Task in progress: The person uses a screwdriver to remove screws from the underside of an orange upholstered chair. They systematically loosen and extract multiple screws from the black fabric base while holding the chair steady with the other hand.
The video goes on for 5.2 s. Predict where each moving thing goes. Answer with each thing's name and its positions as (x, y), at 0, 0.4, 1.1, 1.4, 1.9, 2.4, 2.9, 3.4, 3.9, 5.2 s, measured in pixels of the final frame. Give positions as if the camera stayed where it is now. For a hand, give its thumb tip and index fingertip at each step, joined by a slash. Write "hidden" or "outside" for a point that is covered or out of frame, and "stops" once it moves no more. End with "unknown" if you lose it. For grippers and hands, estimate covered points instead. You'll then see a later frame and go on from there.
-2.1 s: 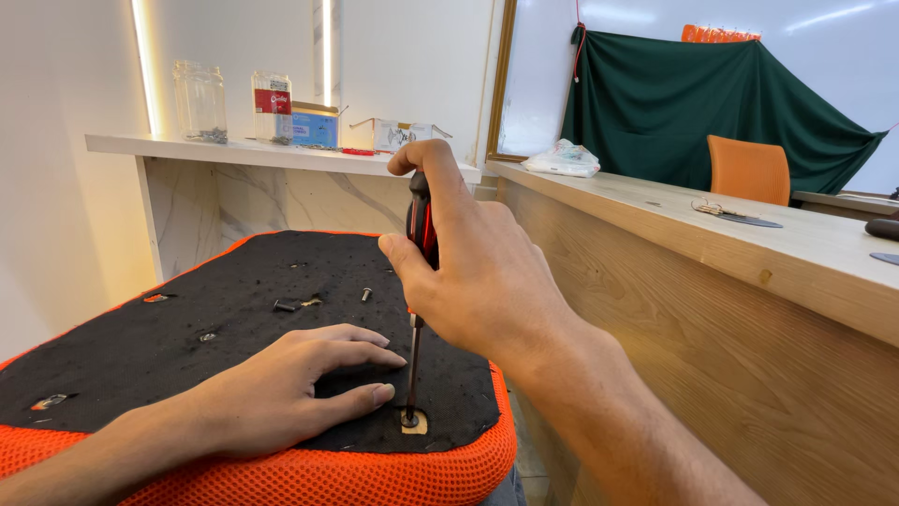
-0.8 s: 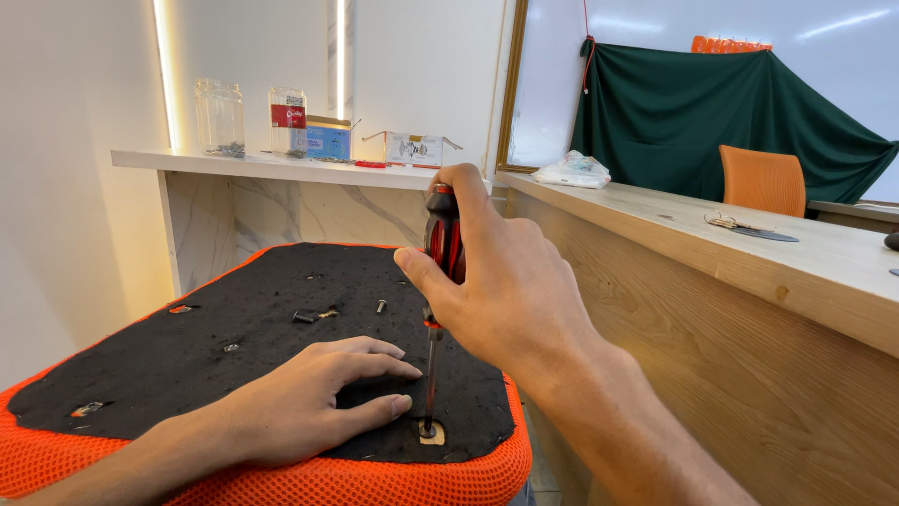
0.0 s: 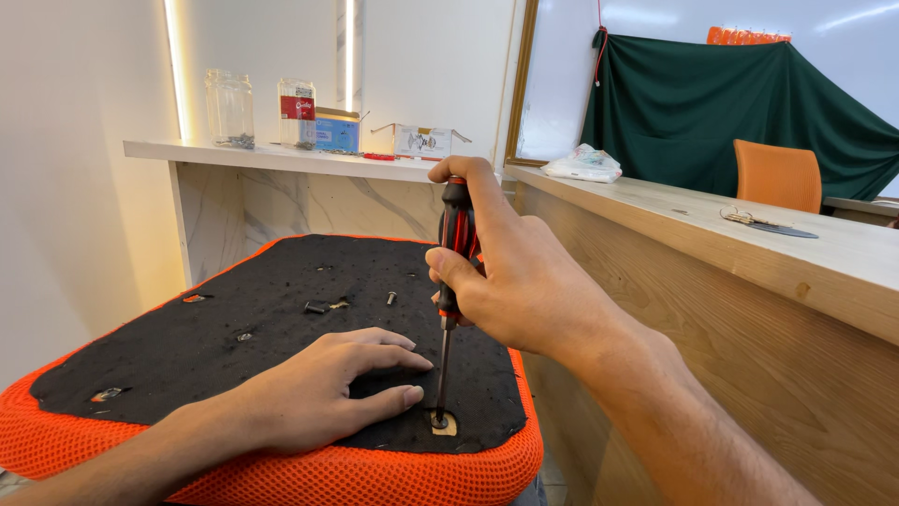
red and black screwdriver: (451, 290) (454, 288) (446, 284) (460, 290) (481, 294) (468, 292) (481, 295) (489, 309) (449, 308) (480, 343)
small metal screw: (440, 422) (439, 419) (438, 424) (436, 423) (439, 423) (435, 422) (434, 422) (433, 424) (428, 426) (526, 488)
left hand: (412, 398)/(427, 368) (410, 398)/(426, 367) (412, 401)/(427, 370) (411, 400)/(427, 369) (411, 399)/(427, 370) (410, 399)/(427, 369) (410, 399)/(427, 371) (409, 401)/(425, 369) (407, 401)/(425, 372) (394, 381)/(394, 311)
right hand: (427, 252)/(440, 181) (422, 244)/(415, 166) (417, 242)/(450, 177) (442, 258)/(467, 186) (475, 255)/(486, 199) (455, 229)/(449, 188) (510, 169)/(486, 199) (543, 179)/(529, 236) (462, 161)/(428, 243) (473, 298)/(482, 339)

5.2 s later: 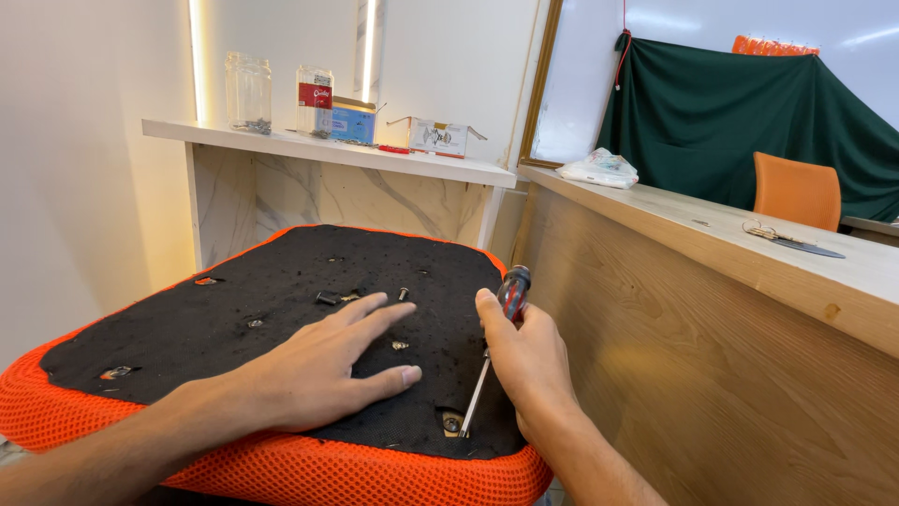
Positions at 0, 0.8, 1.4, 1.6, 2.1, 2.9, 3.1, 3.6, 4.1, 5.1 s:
red and black screwdriver: (493, 342) (481, 361) (511, 370) (526, 371) (541, 395) (582, 330) (579, 333) (577, 300) (553, 255) (561, 251)
orange chair seat with black underside: (327, 332) (318, 337) (332, 350) (331, 359) (340, 382) (352, 376) stops
left hand: (408, 377)/(407, 306) (250, 300)/(203, 273) (227, 315)/(191, 297) (207, 337)/(179, 316) (218, 362)/(188, 320) (309, 362)/(321, 315) (345, 362)/(371, 301) (485, 362)/(483, 319) (508, 362)/(528, 348) (507, 359)/(526, 342)
right hand: (487, 297)/(494, 338) (468, 335)/(476, 370) (492, 338)/(495, 363) (508, 343)/(514, 373) (511, 356)/(523, 393) (610, 284)/(578, 296) (597, 299)/(581, 302) (598, 241)/(579, 259) (549, 239)/(561, 167) (546, 232)/(573, 162)

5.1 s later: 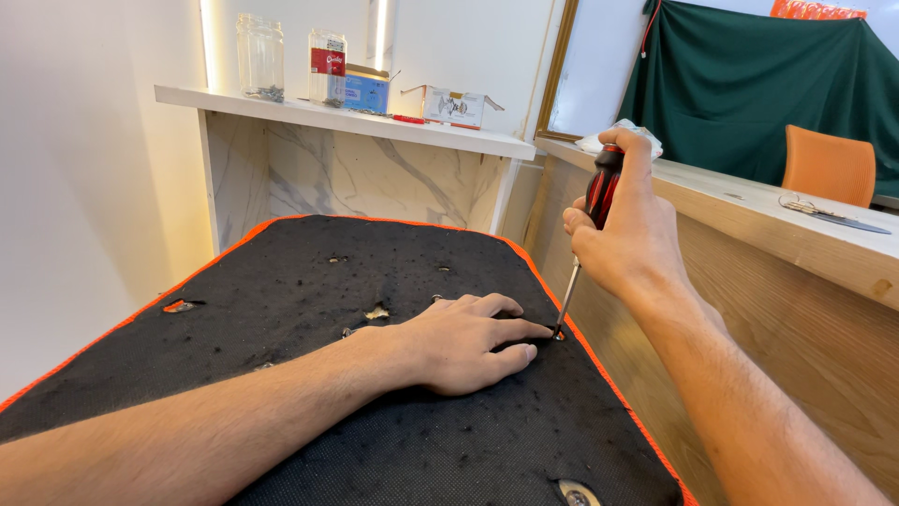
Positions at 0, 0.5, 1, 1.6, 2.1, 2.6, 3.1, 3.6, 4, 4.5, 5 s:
red and black screwdriver: (589, 236) (571, 237) (576, 238) (589, 241) (569, 238) (594, 239) (586, 240) stops
small metal screw: (556, 336) (556, 335) (559, 338) (555, 340) (560, 342) (563, 340) (567, 336) (575, 337) (586, 333) (590, 337) (575, 338)
left hand: (528, 353)/(545, 333) (527, 355)/(543, 337) (513, 343)/(512, 316) (517, 347)/(511, 318) stops
right hand: (572, 214)/(606, 137) (553, 208)/(583, 137) (567, 210)/(591, 128) (574, 227)/(619, 147) (555, 230)/(580, 141) (581, 221)/(618, 137) (576, 233)/(605, 142) (576, 247)/(619, 157) (570, 236)/(616, 153) (569, 229)/(600, 128) (573, 236)/(605, 146)

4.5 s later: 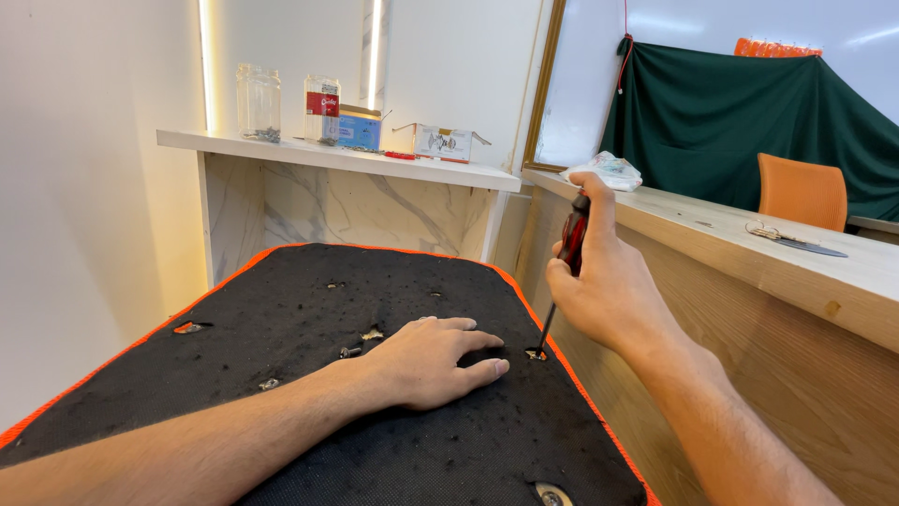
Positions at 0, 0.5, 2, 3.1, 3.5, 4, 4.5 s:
left hand: (501, 369)/(494, 345) (501, 369)/(496, 345) (422, 364)/(434, 335) (417, 347)/(427, 318) (418, 348)/(425, 317) (419, 351)/(426, 320) (419, 351)/(423, 325)
right hand: (548, 256)/(571, 165) (553, 262)/(578, 179) (565, 275)/(583, 187) (568, 265)/(597, 177) (568, 264)/(606, 186) (552, 256)/(582, 174) (547, 260)/(567, 178)

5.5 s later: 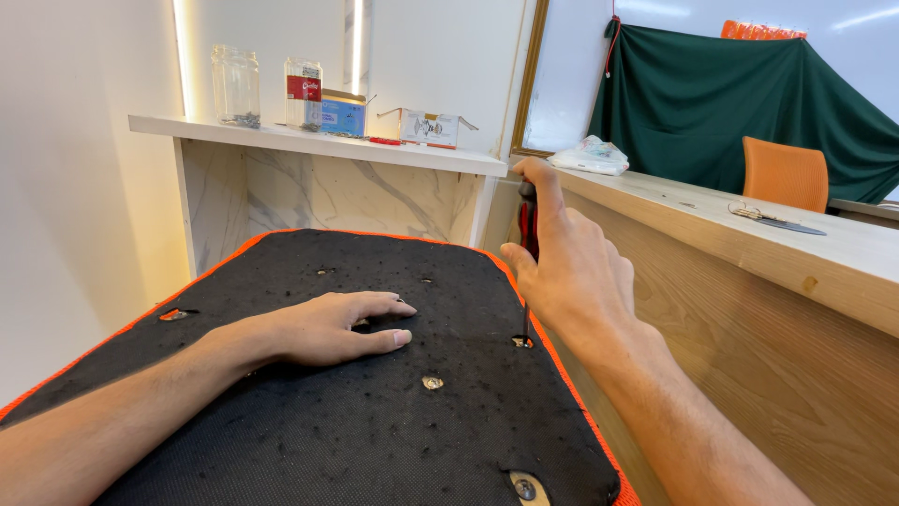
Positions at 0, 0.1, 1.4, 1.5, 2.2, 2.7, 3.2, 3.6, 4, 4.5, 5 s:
red and black screwdriver: (528, 259) (534, 256) (489, 321) (501, 310) (537, 292) (526, 291) (530, 289) (488, 271) (463, 262) (467, 263) (434, 262)
left hand: (405, 339)/(414, 312) (407, 340)/(411, 313) (415, 399)/(430, 377) (421, 396)/(426, 360) (423, 394)/(445, 373) (422, 393)/(441, 377) (421, 393)/(442, 377) (416, 393)/(439, 377) stops
right hand: (509, 254)/(528, 173) (523, 242)/(538, 159) (519, 286)/(555, 277) (525, 275)/(569, 263) (561, 249)/(625, 201) (539, 253)/(605, 199) (547, 250)/(613, 196) (482, 236)/(531, 164) (448, 245)/(479, 163) (444, 229)/(469, 142) (408, 250)/(409, 152)

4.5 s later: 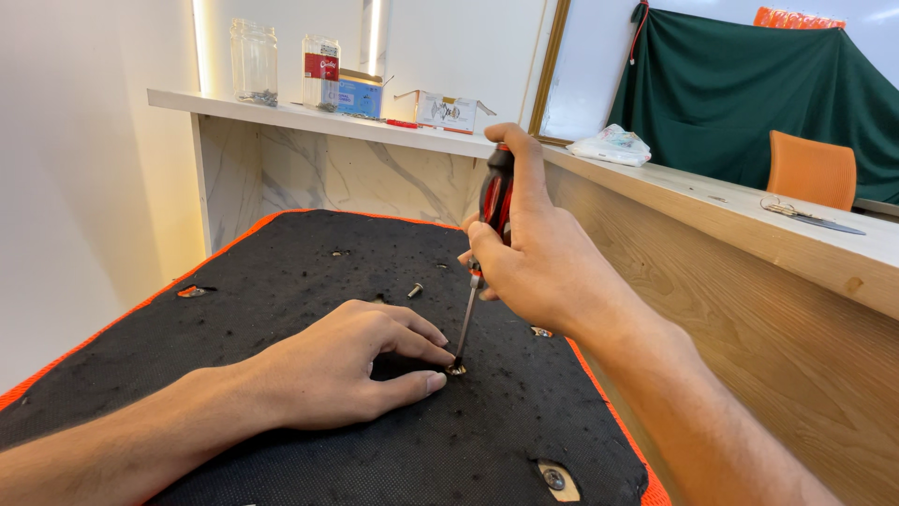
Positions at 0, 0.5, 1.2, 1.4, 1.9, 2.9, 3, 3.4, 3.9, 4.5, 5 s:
red and black screwdriver: (483, 253) (449, 251) (461, 249) (455, 251) (469, 253) (451, 251) (448, 250) (454, 250) (467, 252) (459, 250) (460, 248)
right hand: (461, 217)/(489, 126) (421, 238)/(426, 135) (442, 228)/(455, 137) (429, 235)/(453, 144) (446, 230)/(476, 141) (436, 240)/(442, 137) (425, 241)/(440, 143) (434, 240)/(454, 141) (440, 235)/(478, 146) (443, 236)/(469, 132) (451, 227)/(477, 129)

